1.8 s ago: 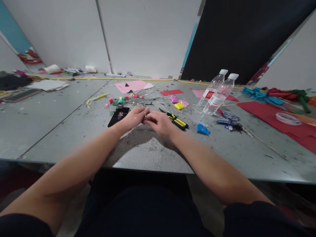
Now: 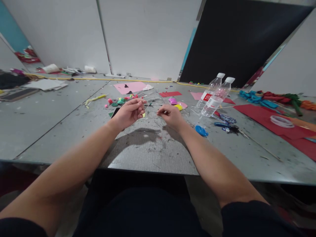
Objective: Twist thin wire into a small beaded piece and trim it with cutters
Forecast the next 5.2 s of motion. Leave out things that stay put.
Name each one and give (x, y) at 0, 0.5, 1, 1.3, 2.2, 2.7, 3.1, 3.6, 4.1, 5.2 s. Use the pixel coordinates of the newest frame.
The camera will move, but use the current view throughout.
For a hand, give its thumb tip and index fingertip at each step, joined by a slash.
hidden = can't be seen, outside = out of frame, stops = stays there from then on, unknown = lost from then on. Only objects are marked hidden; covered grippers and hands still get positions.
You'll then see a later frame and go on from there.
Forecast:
thin wire with small yellow piece: (147, 109) (145, 114) (146, 110) (146, 110) (147, 114) (147, 116) (146, 114) (152, 112) (151, 111) (150, 107)
left hand: (144, 102)/(143, 103) (150, 108)/(147, 111) (145, 104)/(145, 105) (144, 103)/(143, 103) (148, 107)/(145, 108) (150, 105)/(148, 113) (148, 101)/(146, 111) (153, 110)/(147, 113) (151, 112)/(145, 112) (150, 108)/(149, 109)
right hand: (158, 113)/(157, 116) (144, 119)/(146, 117) (155, 113)/(152, 115) (159, 113)/(156, 114) (149, 115)/(149, 117) (149, 116)/(157, 123) (147, 116)/(158, 123) (155, 110)/(152, 111) (155, 109)/(153, 113) (152, 110)/(151, 107)

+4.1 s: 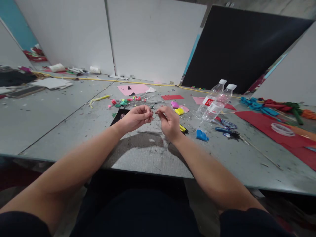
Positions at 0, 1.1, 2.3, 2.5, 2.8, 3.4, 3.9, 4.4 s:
left hand: (154, 114)/(148, 114) (153, 111)/(152, 111) (151, 118)/(148, 121) (150, 118)/(147, 120) (151, 119)/(146, 121) (150, 117)/(150, 119) (154, 117)/(148, 120) (154, 118)/(146, 121)
right hand: (159, 112)/(156, 115) (155, 113)/(154, 110) (155, 117)/(152, 118) (153, 116)/(152, 119) (152, 116)/(151, 118) (152, 117)/(152, 120) (154, 120)/(152, 124) (155, 118)/(153, 123)

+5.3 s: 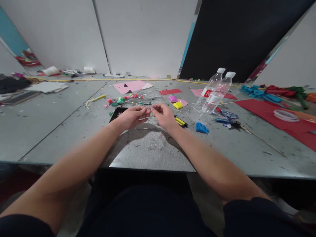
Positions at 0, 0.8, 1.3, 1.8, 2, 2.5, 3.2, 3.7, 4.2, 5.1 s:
thin wire with small yellow piece: (151, 109) (149, 114) (148, 114) (147, 113) (146, 113) (148, 117) (148, 117) (148, 115) (150, 111) (150, 114)
left hand: (148, 109)/(147, 110) (150, 115)/(147, 116) (150, 115)/(145, 114) (147, 113)/(143, 111) (147, 112)/(143, 110) (150, 115)/(144, 114) (152, 121)/(146, 122) (153, 113)/(146, 117) (153, 111)/(143, 115) (151, 115)/(145, 118)
right hand: (150, 108)/(151, 108) (148, 113)/(152, 114) (146, 114)/(152, 116) (148, 115)/(149, 118) (147, 113)/(148, 115) (147, 112)/(149, 117) (148, 123)/(148, 119) (148, 117)/(148, 116) (149, 115)/(150, 112) (146, 109)/(156, 115)

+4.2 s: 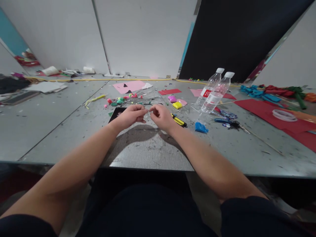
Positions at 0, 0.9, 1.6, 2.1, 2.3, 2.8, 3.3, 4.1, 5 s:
thin wire with small yellow piece: (149, 111) (149, 114) (149, 116) (149, 116) (150, 117) (149, 112) (149, 113) (150, 115) (148, 118)
left hand: (152, 111)/(142, 115) (150, 115)/(144, 118) (151, 116)/(146, 117) (149, 116)/(146, 119) (147, 118)/(147, 119) (146, 113)/(146, 113) (146, 113)/(147, 114) (150, 117)/(147, 117) (147, 118)/(146, 118)
right hand: (148, 114)/(149, 112) (145, 109)/(155, 114) (146, 116)/(151, 118) (150, 116)/(152, 119) (152, 116)/(152, 118) (151, 107)/(153, 114) (146, 110)/(150, 114) (145, 118)/(150, 118) (146, 122)/(149, 117)

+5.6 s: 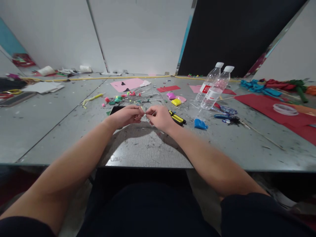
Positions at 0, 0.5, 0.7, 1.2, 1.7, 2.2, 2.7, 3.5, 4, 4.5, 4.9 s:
left hand: (143, 114)/(141, 115) (143, 114)/(142, 114) (143, 111)/(140, 113) (141, 106)/(137, 108) (142, 110)/(139, 113) (143, 114)/(140, 114) (145, 116)/(141, 113) (146, 115)/(138, 116) (147, 113)/(144, 116) (146, 109)/(143, 114) (144, 109)/(140, 113)
right hand: (146, 116)/(146, 116) (148, 113)/(148, 118) (146, 112)/(148, 115) (144, 111)/(147, 113) (145, 111)/(149, 114) (145, 113)/(149, 115) (143, 119)/(148, 119) (146, 117)/(148, 119) (150, 118)/(153, 119) (150, 108)/(153, 110) (151, 105)/(154, 107)

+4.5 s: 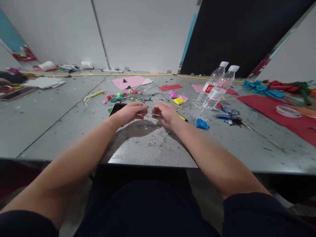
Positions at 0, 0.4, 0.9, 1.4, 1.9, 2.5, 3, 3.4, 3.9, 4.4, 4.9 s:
left hand: (148, 107)/(144, 112) (146, 107)/(141, 110) (149, 111)/(148, 113) (148, 107)/(146, 112) (148, 112)/(146, 114) (150, 114)/(147, 115) (146, 116)/(145, 114) (149, 109)/(145, 108) (146, 110)/(141, 111) (151, 113)/(146, 114) (147, 115)/(146, 114)
right hand: (152, 106)/(155, 108) (152, 103)/(156, 105) (150, 107)/(154, 106) (151, 105)/(157, 105) (148, 113)/(148, 112) (151, 113)/(151, 114) (151, 115)/(149, 115) (146, 107)/(150, 109) (144, 110)/(149, 111) (144, 114)/(150, 114) (145, 115)/(147, 113)

